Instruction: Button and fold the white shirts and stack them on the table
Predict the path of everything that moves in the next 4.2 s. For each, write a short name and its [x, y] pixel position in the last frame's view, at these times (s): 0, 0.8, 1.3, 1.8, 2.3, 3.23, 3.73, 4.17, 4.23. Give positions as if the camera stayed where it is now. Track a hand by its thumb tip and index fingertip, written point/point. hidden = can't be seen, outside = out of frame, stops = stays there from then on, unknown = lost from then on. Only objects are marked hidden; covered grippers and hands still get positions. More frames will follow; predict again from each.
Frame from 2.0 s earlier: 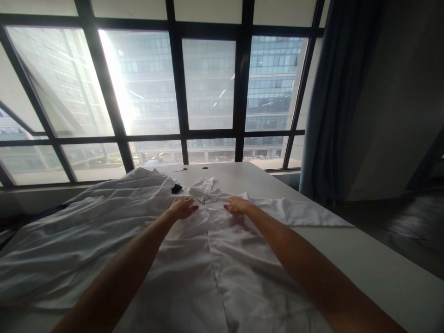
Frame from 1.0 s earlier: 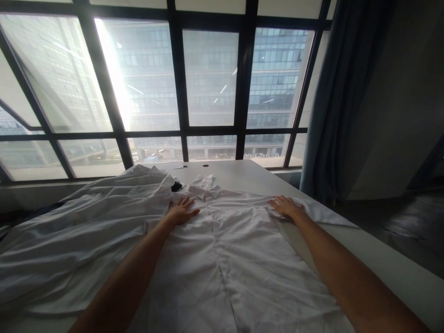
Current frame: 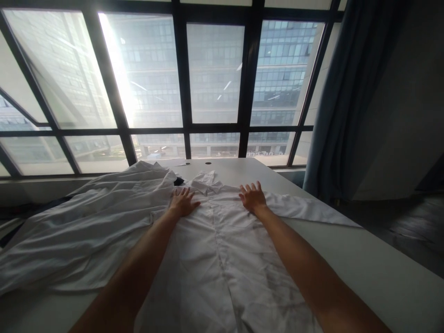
white button-up shirt: [216, 231] [216, 231] [216, 231] [219, 245] [219, 248] [219, 248] [219, 248] [215, 246] [215, 246]
left hand: [200, 202]/[197, 194] [204, 280]/[204, 251] outside outside [187, 298]/[193, 272] [203, 238]/[203, 226] [212, 243]/[212, 227] [207, 221]/[210, 221] [207, 219]/[209, 220]
right hand: [237, 195]/[240, 187] [249, 264]/[244, 248] outside [254, 298]/[269, 301] [254, 286]/[249, 258] [227, 231]/[226, 218] [208, 228]/[211, 214] [209, 221]/[213, 220] [211, 221]/[214, 221]

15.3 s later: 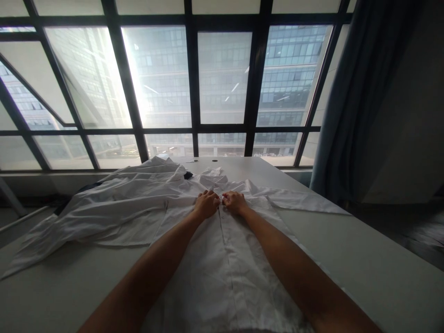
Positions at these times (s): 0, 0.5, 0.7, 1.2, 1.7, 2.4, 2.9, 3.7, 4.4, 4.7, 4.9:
left hand: [218, 201]/[219, 199] [213, 192]/[211, 193] [214, 197]/[210, 190] [213, 189]/[209, 184] [222, 201]/[220, 194] [226, 248]/[226, 235] [218, 243]/[224, 243] [222, 237]/[226, 237] [223, 234]/[222, 226] stops
right hand: [223, 199]/[221, 197] [233, 190]/[234, 187] [236, 195]/[241, 187] [216, 194]/[220, 184] [220, 196]/[219, 192] [230, 236]/[230, 235] [223, 240]/[230, 244] [232, 239]/[232, 243] [226, 237]/[225, 236] stops

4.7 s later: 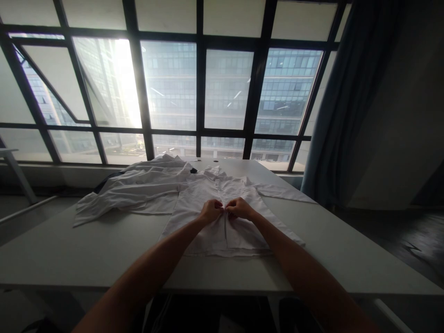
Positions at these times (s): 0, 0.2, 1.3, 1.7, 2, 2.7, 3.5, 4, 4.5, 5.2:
left hand: [222, 210]/[222, 206] [222, 209]/[222, 206] [222, 208]/[221, 206] [221, 208]/[221, 213] [223, 207]/[221, 213] [221, 210]/[221, 211] [229, 229]/[226, 208] [228, 225]/[225, 210] [209, 204]/[207, 197] [194, 192]/[191, 185]
right hand: [227, 210]/[225, 210] [228, 210]/[226, 211] [225, 210]/[225, 212] [225, 209]/[225, 211] [225, 211]/[225, 212] [225, 211]/[227, 214] [233, 219]/[237, 199] [244, 206]/[252, 199] [238, 197]/[244, 190] [251, 188]/[256, 183]

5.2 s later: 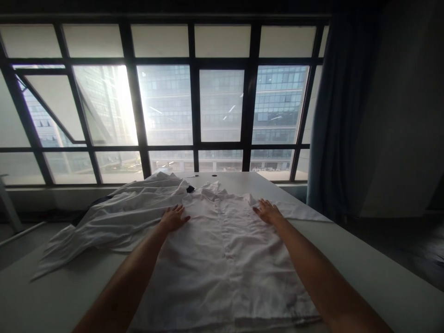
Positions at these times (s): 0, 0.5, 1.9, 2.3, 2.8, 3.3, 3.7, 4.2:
left hand: [190, 217]/[186, 208] [197, 208]/[195, 205] [213, 198]/[210, 193] [192, 196]/[190, 193] unknown
right hand: [254, 208]/[259, 201] [243, 201]/[247, 196] [219, 197]/[221, 192] [238, 198]/[242, 195] [255, 209]/[257, 205] [254, 211]/[255, 212] [236, 217]/[235, 216] [214, 239]/[210, 232]

